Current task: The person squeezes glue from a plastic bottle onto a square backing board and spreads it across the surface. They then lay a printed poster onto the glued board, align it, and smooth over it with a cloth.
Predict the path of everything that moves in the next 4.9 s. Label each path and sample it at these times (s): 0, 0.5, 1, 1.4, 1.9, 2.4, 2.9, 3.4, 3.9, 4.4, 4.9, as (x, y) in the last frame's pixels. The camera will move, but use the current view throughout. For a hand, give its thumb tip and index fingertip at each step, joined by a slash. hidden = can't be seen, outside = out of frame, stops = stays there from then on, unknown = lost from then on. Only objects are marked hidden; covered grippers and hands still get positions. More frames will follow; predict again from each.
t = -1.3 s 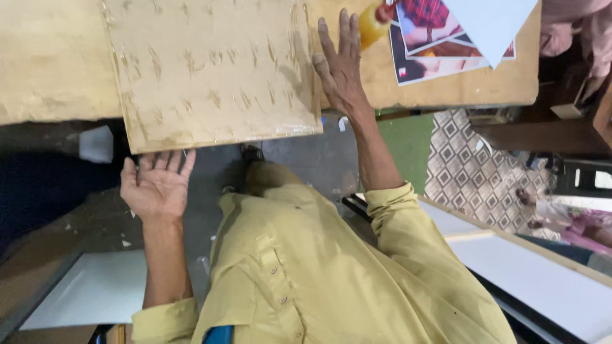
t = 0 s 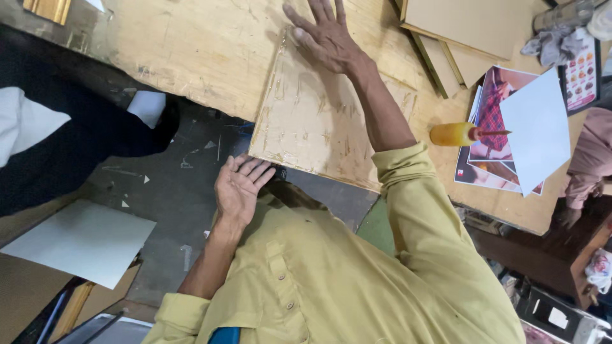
square tan backing board: (333, 115) (333, 113) (327, 122) (319, 125) (315, 108) (310, 122) (312, 119) (314, 119) (316, 116) (323, 109) (321, 114)
left hand: (227, 158)/(250, 151) (219, 156)/(249, 150) (212, 152)/(246, 150) (204, 158)/(243, 149) (285, 185)/(293, 174) (293, 192)/(300, 174) (294, 188)/(301, 174) (302, 187)/(310, 170) (304, 183)/(311, 164) (309, 184)/(318, 164) (291, 176)/(295, 158)
right hand: (293, 32)/(285, 6) (262, 166)/(246, 138) (244, 185)/(259, 148) (378, 206)/(406, 194) (402, 124)/(404, 102) (374, 178)/(369, 152) (388, 190)/(376, 160) (363, 219)/(365, 187) (422, 202)/(383, 160) (328, 154)/(350, 117) (397, 188)/(364, 166)

